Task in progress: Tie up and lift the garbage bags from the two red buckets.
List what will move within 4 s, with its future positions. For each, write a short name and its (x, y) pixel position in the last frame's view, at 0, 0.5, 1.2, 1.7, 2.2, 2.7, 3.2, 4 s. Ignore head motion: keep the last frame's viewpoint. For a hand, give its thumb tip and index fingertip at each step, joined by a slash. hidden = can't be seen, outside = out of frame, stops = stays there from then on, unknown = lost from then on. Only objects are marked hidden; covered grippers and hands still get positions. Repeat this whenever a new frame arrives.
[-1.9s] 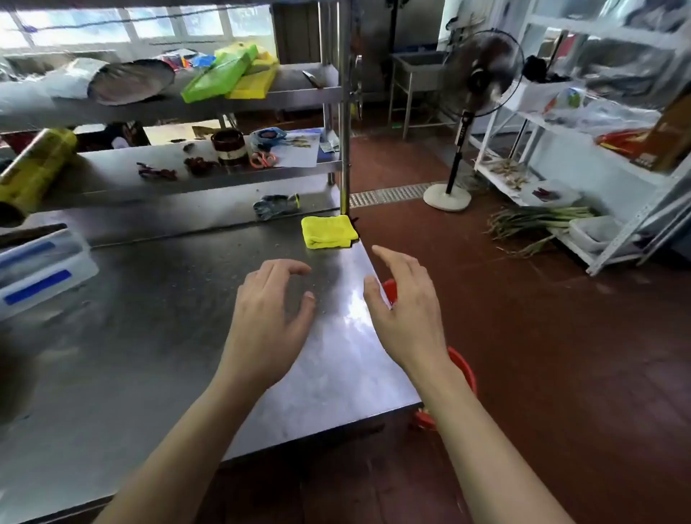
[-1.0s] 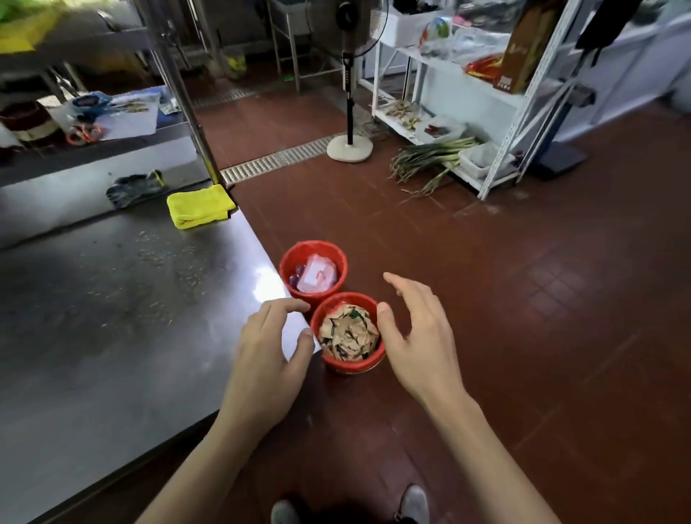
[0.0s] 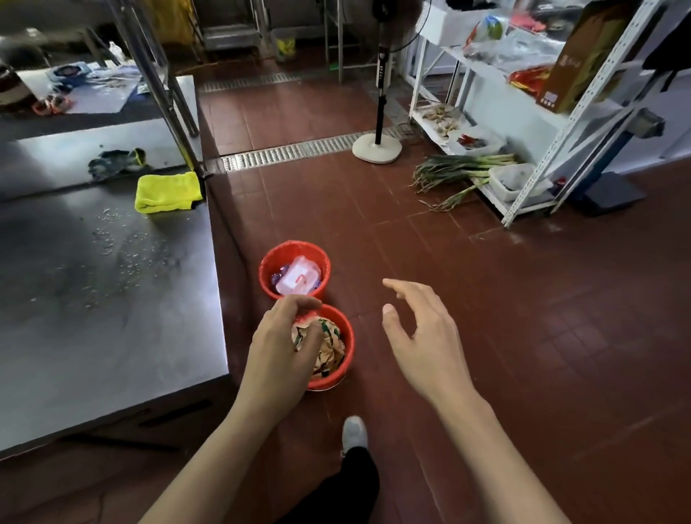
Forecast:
left hand: (316, 319)/(320, 301) (307, 235)/(306, 220) (330, 204)/(328, 189) (323, 230)/(318, 219) (310, 241)/(304, 232) (338, 253)/(329, 246) (344, 302)/(338, 298) (331, 370)/(319, 373)
right hand: (389, 302)/(385, 277) (360, 208)/(353, 190) (357, 168)/(342, 158) (336, 185)/(321, 179) (319, 194)/(305, 193) (323, 222)/(311, 223) (331, 268)/(320, 271) (323, 309)/(314, 310)

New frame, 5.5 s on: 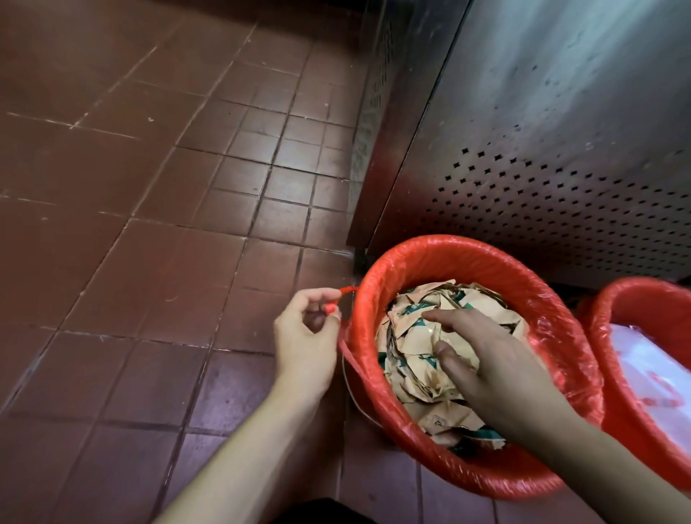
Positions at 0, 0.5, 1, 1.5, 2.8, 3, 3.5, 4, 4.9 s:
red garbage bag with brown paper scraps: (443, 367) (458, 365) (515, 413) (515, 408) (473, 381) (442, 369) (447, 360) (476, 357) (478, 373)
left hand: (333, 320)/(340, 299) (425, 265)/(429, 243) (628, 385)/(656, 382) (560, 410)/(598, 408) (499, 378)/(533, 374) (499, 370)/(534, 368) (480, 308)/(517, 309) (456, 264)/(484, 261) (472, 238)/(463, 276)
right hand: (438, 343)/(422, 313) (481, 350)/(466, 319) (609, 397)/(602, 365) (600, 428)/(581, 403) (518, 383)/(511, 376) (513, 375)/(532, 389) (625, 352)/(614, 358) outside outside

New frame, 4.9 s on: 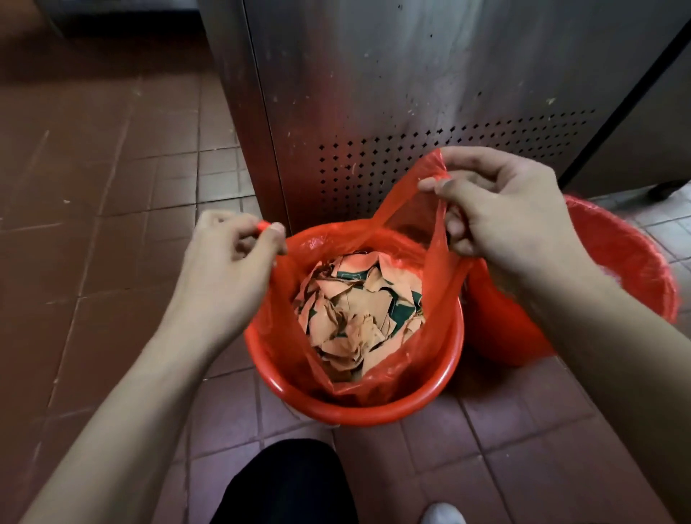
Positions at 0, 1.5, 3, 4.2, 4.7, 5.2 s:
red garbage bag with brown paper scraps: (358, 316) (364, 349) (360, 350) (354, 332) stops
left hand: (285, 227)/(290, 254) (352, 274)/(380, 306) (351, 328)/(346, 319) (263, 344)/(257, 358) (283, 285)/(282, 300) (297, 291)/(292, 310)
right hand: (436, 186)/(433, 164) (370, 288)/(369, 286) (358, 306)/(356, 321) (418, 279)/(417, 281) (377, 258)/(374, 253) (394, 271)/(393, 271)

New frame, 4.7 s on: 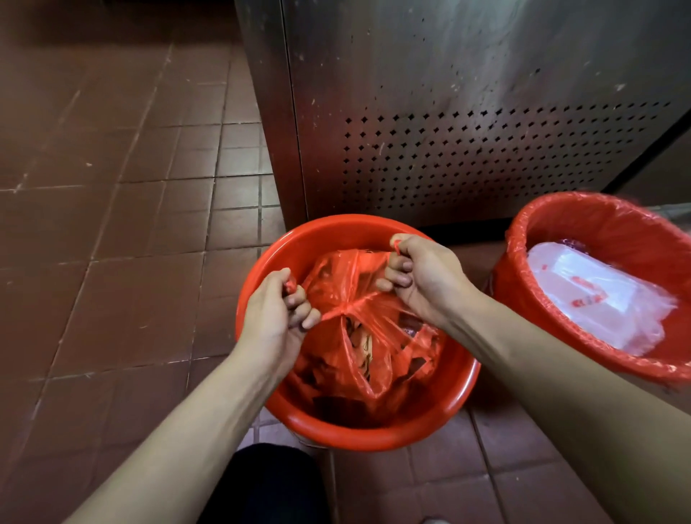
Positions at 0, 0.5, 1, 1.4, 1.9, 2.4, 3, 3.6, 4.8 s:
left hand: (290, 269)/(287, 286) (305, 277)/(297, 298) (346, 279)/(351, 268) (367, 278)/(369, 309) (339, 269)/(358, 285) (342, 283)/(350, 280) (344, 320)/(327, 297) (329, 309)/(333, 304) (317, 319)/(315, 322)
right hand: (397, 251)/(395, 244) (414, 266)/(414, 266) (406, 235)/(391, 243) (379, 249)/(355, 241) (378, 294)/(366, 289) (349, 315)/(354, 298) (349, 299)/(348, 299) (347, 312)/(340, 319) (390, 300)/(392, 299)

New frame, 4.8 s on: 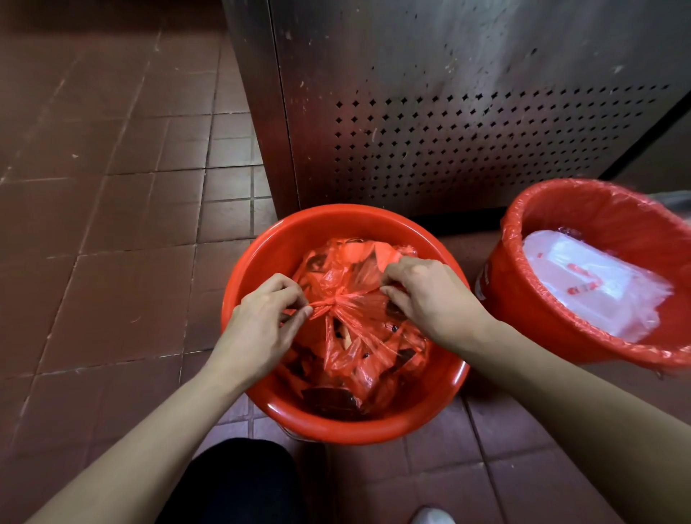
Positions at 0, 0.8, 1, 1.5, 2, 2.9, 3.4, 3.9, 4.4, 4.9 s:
red garbage bag with brown paper scraps: (351, 326) (361, 311) stops
red garbage bag with white takeout box and bottles: (599, 279) (599, 279) (599, 279) (599, 279) (599, 279) (599, 279) (579, 276) (610, 269) (605, 271) (618, 272)
left hand: (309, 309)/(306, 312) (345, 308)/(347, 298) (399, 317)/(407, 313) (606, 370)/(625, 372) outside (537, 262)/(521, 248) (529, 257)/(510, 234) (528, 255)/(510, 232) (528, 255)/(510, 231) (495, 263)/(502, 274)
right hand: (384, 289)/(386, 288) (422, 297)/(413, 280) (480, 315)/(468, 299) outside outside outside outside outside outside outside

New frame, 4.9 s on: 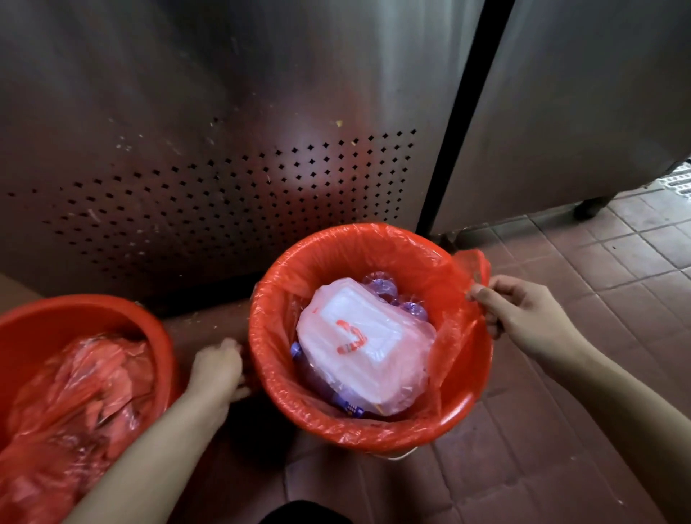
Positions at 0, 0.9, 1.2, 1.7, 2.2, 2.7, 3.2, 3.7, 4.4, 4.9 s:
red garbage bag with white takeout box and bottles: (365, 340) (356, 346) (352, 353) (346, 353) (351, 351) (350, 338) (379, 363) (370, 370) (365, 363) (365, 365)
left hand: (235, 345)/(252, 354) (212, 325)/(213, 335) (233, 310)/(234, 334) (204, 291)/(215, 288) (250, 331)/(219, 306) (242, 244)/(257, 267) (410, 328)/(413, 281) (372, 286)/(369, 332) (367, 318)/(346, 267) (344, 321)/(356, 327)
right hand: (470, 290)/(472, 309) (437, 326)/(452, 342) (428, 333)/(447, 343) (425, 313)/(438, 329) (449, 266)/(442, 283) (466, 204)/(456, 224) (395, 282)/(392, 288) (390, 315)/(381, 308) (376, 314)/(374, 310) (376, 318)/(368, 334)

